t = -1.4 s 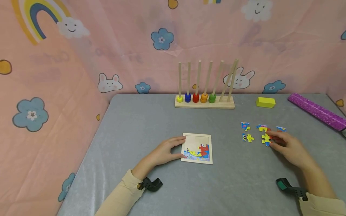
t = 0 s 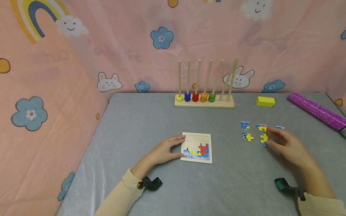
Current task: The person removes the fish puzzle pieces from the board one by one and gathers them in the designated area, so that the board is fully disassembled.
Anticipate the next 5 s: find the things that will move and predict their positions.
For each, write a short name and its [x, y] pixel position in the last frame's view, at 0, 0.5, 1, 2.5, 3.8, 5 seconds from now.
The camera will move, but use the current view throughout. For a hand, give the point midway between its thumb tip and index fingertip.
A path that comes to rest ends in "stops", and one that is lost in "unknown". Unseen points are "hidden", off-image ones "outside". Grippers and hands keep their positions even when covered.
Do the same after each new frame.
red fish-tail puzzle piece: [204, 148] [204, 148] [204, 148] [204, 147] [218, 142] [281, 141]
right hand: [269, 134] [250, 136] [222, 143] [207, 149] [221, 141] [283, 139]

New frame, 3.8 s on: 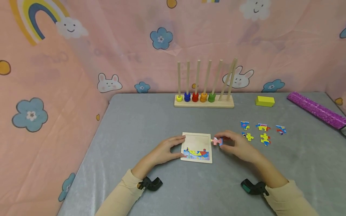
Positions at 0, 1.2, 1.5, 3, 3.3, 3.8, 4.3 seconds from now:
red fish-tail puzzle piece: [217, 142] [281, 140] stops
right hand: [221, 141] [283, 138] [284, 139] [230, 143] [206, 148] [193, 151] [192, 152]

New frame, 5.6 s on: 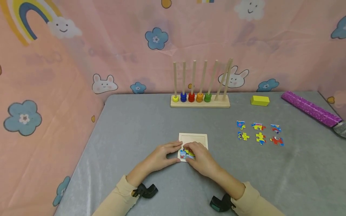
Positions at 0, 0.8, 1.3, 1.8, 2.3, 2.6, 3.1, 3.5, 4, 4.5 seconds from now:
blue and yellow corner puzzle piece: [184, 154] [215, 148] [240, 147] [243, 147] stops
right hand: [189, 153] [220, 146] [244, 145] [248, 146] [248, 146] [248, 146] [241, 144] [223, 146] [201, 148] [195, 154]

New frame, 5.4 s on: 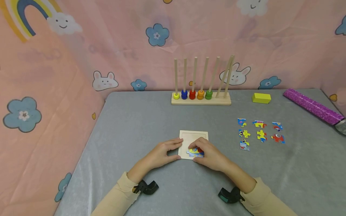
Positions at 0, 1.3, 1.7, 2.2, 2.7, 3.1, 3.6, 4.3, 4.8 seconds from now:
yellow and blue edge puzzle piece: [193, 152] [195, 149] [209, 146] [241, 144] [264, 146] [264, 148] stops
right hand: [195, 154] [198, 149] [213, 145] [243, 143] [265, 145] [265, 148] [265, 147] [264, 145] [236, 144]

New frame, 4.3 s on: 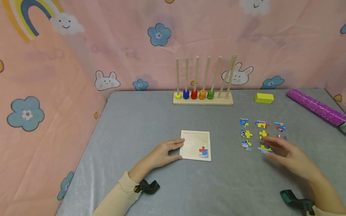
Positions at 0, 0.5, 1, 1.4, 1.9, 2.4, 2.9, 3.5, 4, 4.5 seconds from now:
red and blue corner puzzle piece: [204, 152] [204, 152] [204, 152] [204, 152] [204, 153] [204, 153] [204, 152] [203, 153] [216, 150] [264, 148]
right hand: [266, 145] [238, 144] [212, 146] [207, 150] [207, 151] [207, 153] [208, 153] [207, 154] [220, 149] [266, 147]

